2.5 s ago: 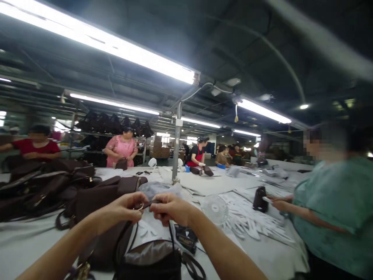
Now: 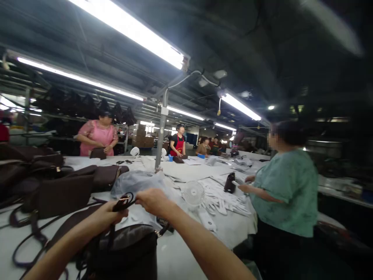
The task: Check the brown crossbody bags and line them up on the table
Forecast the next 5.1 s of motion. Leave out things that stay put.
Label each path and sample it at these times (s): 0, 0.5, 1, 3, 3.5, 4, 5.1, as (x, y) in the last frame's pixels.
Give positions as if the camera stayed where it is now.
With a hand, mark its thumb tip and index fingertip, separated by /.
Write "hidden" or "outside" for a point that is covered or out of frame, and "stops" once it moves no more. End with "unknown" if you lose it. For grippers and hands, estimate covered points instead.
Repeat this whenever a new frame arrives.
brown crossbody bag with top handle and hang tag: (125, 253) (120, 270) (114, 274) hidden hidden hidden (118, 271)
left hand: (131, 214)/(120, 217) (116, 210)/(104, 216) (124, 211)/(111, 214) unknown
right hand: (136, 202)/(136, 202) (153, 196)/(151, 196) (135, 211)/(116, 193) (192, 204)/(190, 202) unknown

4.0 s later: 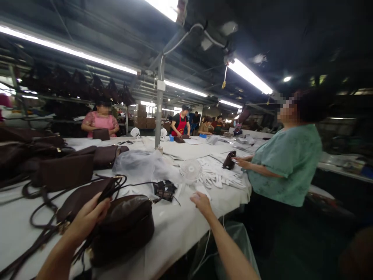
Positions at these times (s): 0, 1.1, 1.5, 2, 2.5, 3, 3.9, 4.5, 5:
brown crossbody bag with top handle and hang tag: hidden (110, 238) (114, 234) (112, 239) (108, 247) (108, 246) (116, 237) (117, 236) (116, 234)
white paper strip: hidden (126, 208) (133, 225) (123, 226) (112, 213) (121, 208) (126, 205) (122, 213) (120, 192)
right hand: (188, 196)/(189, 195) (126, 208)/(128, 212) (120, 206)/(117, 206) (114, 194)/(118, 199) (109, 201)/(114, 201) (113, 220)/(113, 201) (121, 202)/(129, 203) (121, 196)/(124, 202) (116, 173)/(113, 176)

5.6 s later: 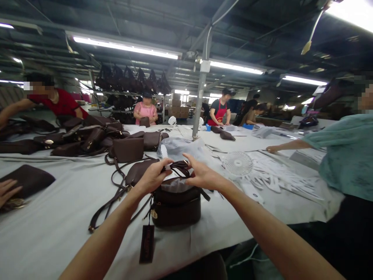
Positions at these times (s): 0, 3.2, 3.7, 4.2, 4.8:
left hand: (170, 173)/(173, 167) (175, 207)/(179, 211) (173, 209)/(176, 210) (176, 209)/(173, 207) (184, 187)/(185, 188)

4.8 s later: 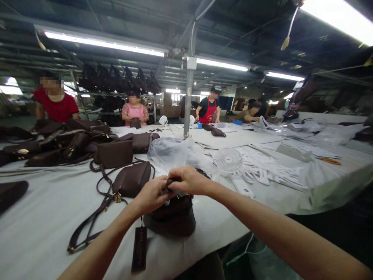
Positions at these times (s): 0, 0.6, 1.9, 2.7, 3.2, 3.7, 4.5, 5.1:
brown crossbody bag with top handle and hang tag: (171, 212) (168, 210) (165, 210) (162, 218) (161, 218) (159, 223) (173, 224) (181, 218)
left hand: (171, 191)/(173, 192) (149, 185)/(153, 186) (146, 184)/(148, 184) (179, 197)/(177, 191) (176, 195)/(179, 194) (172, 197)/(176, 199) (169, 196)/(172, 203) (173, 199)/(175, 205)
right hand: (172, 184)/(171, 185) (174, 192)/(176, 193) (182, 187)/(180, 188) (181, 190)/(185, 187) (182, 190)/(187, 182) (169, 209)/(173, 197) (182, 212)/(184, 206) (190, 209)/(195, 207)

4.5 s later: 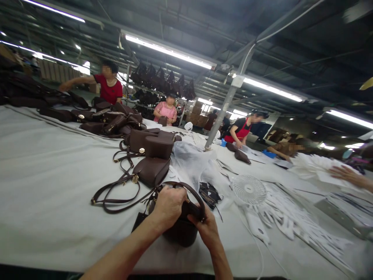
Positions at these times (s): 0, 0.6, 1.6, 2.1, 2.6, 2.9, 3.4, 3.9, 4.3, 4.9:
brown crossbody bag with top handle and hang tag: (178, 222) (187, 220) (179, 208) (184, 208) (180, 213) (178, 216) (180, 218) (180, 220) (179, 215) (187, 241)
left hand: (182, 195)/(183, 202) (185, 199)/(185, 205) (174, 206)/(180, 191) (182, 215)/(185, 199) (184, 214)/(185, 198) (186, 199)/(193, 198) (183, 202)/(186, 207) (182, 199)/(181, 208) (193, 216)/(202, 213) (198, 214)/(195, 217)
right hand: (189, 216)/(192, 211) (197, 216)/(202, 217) (199, 192)/(194, 190) (194, 192)/(192, 190) (196, 193)/(191, 192) (200, 194)/(195, 190) (198, 192)/(200, 191) (195, 193)/(193, 197) (198, 191)/(199, 191) (205, 217)/(205, 217)

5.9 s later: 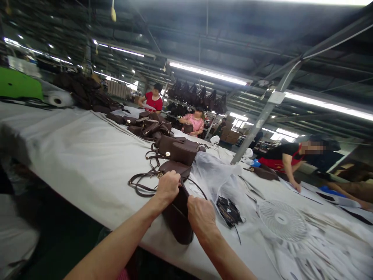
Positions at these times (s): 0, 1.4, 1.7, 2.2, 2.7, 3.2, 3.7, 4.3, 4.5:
brown crossbody bag with top handle and hang tag: (178, 214) (186, 207) (184, 205) (185, 205) (193, 202) (202, 208) stops
left hand: (177, 183)/(177, 184) (180, 197)/(187, 189) (179, 198)/(188, 190) (181, 195)/(180, 197) (189, 197)/(195, 193) (200, 213)/(206, 206) (203, 214)/(206, 210) (203, 215)/(209, 202) (205, 218)/(210, 205)
right hand: (196, 204)/(191, 208) (198, 203)/(195, 192) (194, 204)/(193, 193) (194, 203)/(192, 193) (196, 201)/(204, 193) (203, 206)/(206, 202) (205, 209)/(202, 210) (207, 213)/(205, 204) (211, 213)/(209, 209)

